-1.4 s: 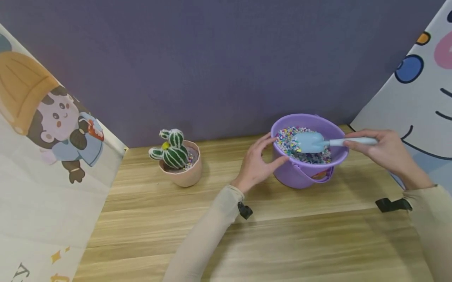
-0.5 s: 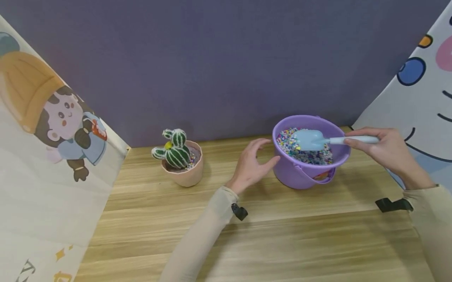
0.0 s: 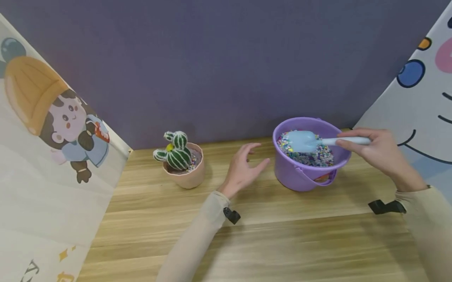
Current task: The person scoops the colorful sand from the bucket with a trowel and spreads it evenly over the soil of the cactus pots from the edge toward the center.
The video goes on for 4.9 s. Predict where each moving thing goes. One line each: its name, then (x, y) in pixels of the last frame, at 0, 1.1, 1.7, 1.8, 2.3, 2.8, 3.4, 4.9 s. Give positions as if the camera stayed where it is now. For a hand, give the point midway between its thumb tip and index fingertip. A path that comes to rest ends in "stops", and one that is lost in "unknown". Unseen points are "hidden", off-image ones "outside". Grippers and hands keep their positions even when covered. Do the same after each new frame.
light blue trowel: (320, 142) (297, 141) (289, 143) (287, 144) (278, 146) (269, 147) (261, 147) (237, 150)
left hand: (268, 152) (252, 152) (246, 154) (245, 155) (240, 156) (234, 160) (226, 161) (170, 171)
right hand: (343, 139) (319, 139) (310, 140) (308, 140) (298, 143) (288, 144) (277, 143) (253, 146)

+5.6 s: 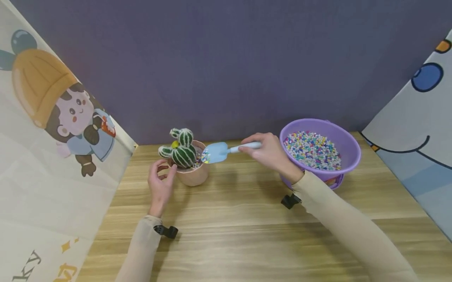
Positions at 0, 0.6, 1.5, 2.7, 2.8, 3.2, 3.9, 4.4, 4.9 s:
light blue trowel: (230, 150) (226, 149) (225, 148) (225, 149) (224, 151) (224, 152) (221, 153) (222, 153) (224, 153)
left hand: (171, 163) (177, 163) (182, 166) (187, 165) stops
right hand: (243, 146) (236, 145) (234, 145) (235, 146) (234, 147) (233, 148) stops

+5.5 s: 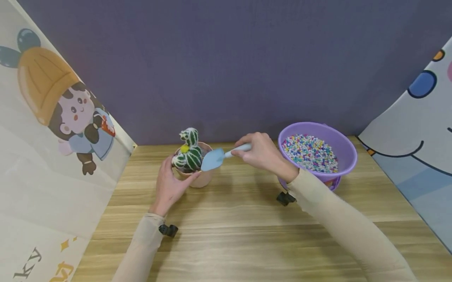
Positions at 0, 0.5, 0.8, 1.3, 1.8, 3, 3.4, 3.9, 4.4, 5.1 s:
light blue trowel: (226, 155) (233, 152) (237, 151) (248, 148) (260, 145) (302, 140) (314, 141) (321, 145) (320, 152) (345, 154)
left hand: (188, 164) (184, 161) (180, 157) (183, 151) (193, 149) (232, 158) (242, 158) (259, 156) (280, 157) (297, 158)
right hand: (235, 150) (244, 148) (250, 146) (263, 144) (277, 142) (324, 138) (335, 141) (342, 144) (340, 149) (367, 151)

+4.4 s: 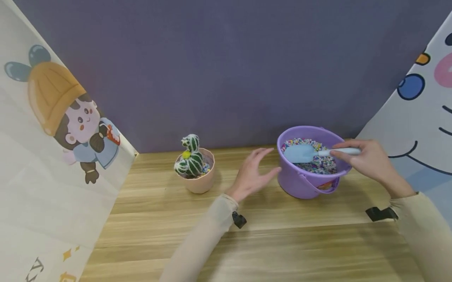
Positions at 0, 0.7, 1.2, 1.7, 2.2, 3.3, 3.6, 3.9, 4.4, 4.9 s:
light blue trowel: (318, 154) (342, 155) (324, 156) (331, 154) (332, 152) (331, 147) (326, 146) (321, 144) (311, 143) (300, 144)
left hand: (280, 159) (296, 160) (296, 161) (296, 162) (295, 161) (286, 160) (280, 160) (275, 159) (267, 158) (258, 159)
right hand: (337, 150) (363, 152) (342, 154) (351, 152) (353, 151) (355, 145) (350, 143) (343, 142) (331, 140) (320, 141)

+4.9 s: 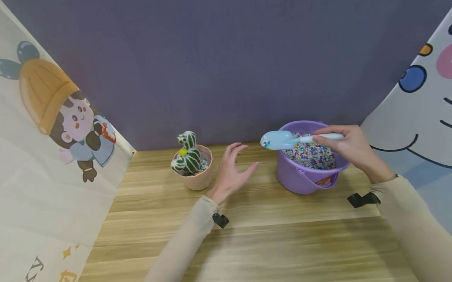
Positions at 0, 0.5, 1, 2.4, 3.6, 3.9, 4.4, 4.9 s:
light blue trowel: (297, 139) (288, 140) (279, 142) (254, 147) (232, 153) (227, 155) (223, 154) (221, 154)
left hand: (255, 156) (247, 158) (238, 162) (207, 179) (181, 167) (182, 167) stops
right hand: (318, 137) (309, 136) (298, 138) (271, 142) (244, 149) (237, 150) (232, 151) (228, 150)

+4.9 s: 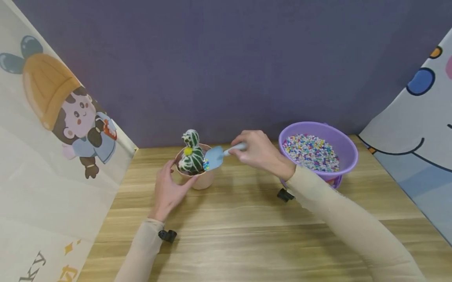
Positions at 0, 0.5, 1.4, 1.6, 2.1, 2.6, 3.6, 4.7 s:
light blue trowel: (225, 154) (224, 154) (228, 153) (227, 153) (230, 152) (240, 150) (276, 153) (315, 148)
left hand: (186, 168) (186, 165) (189, 166) (189, 165) (192, 166) (195, 165) (198, 166) (251, 168)
right hand: (231, 150) (232, 149) (235, 149) (235, 149) (238, 148) (251, 146) (293, 150) (337, 148)

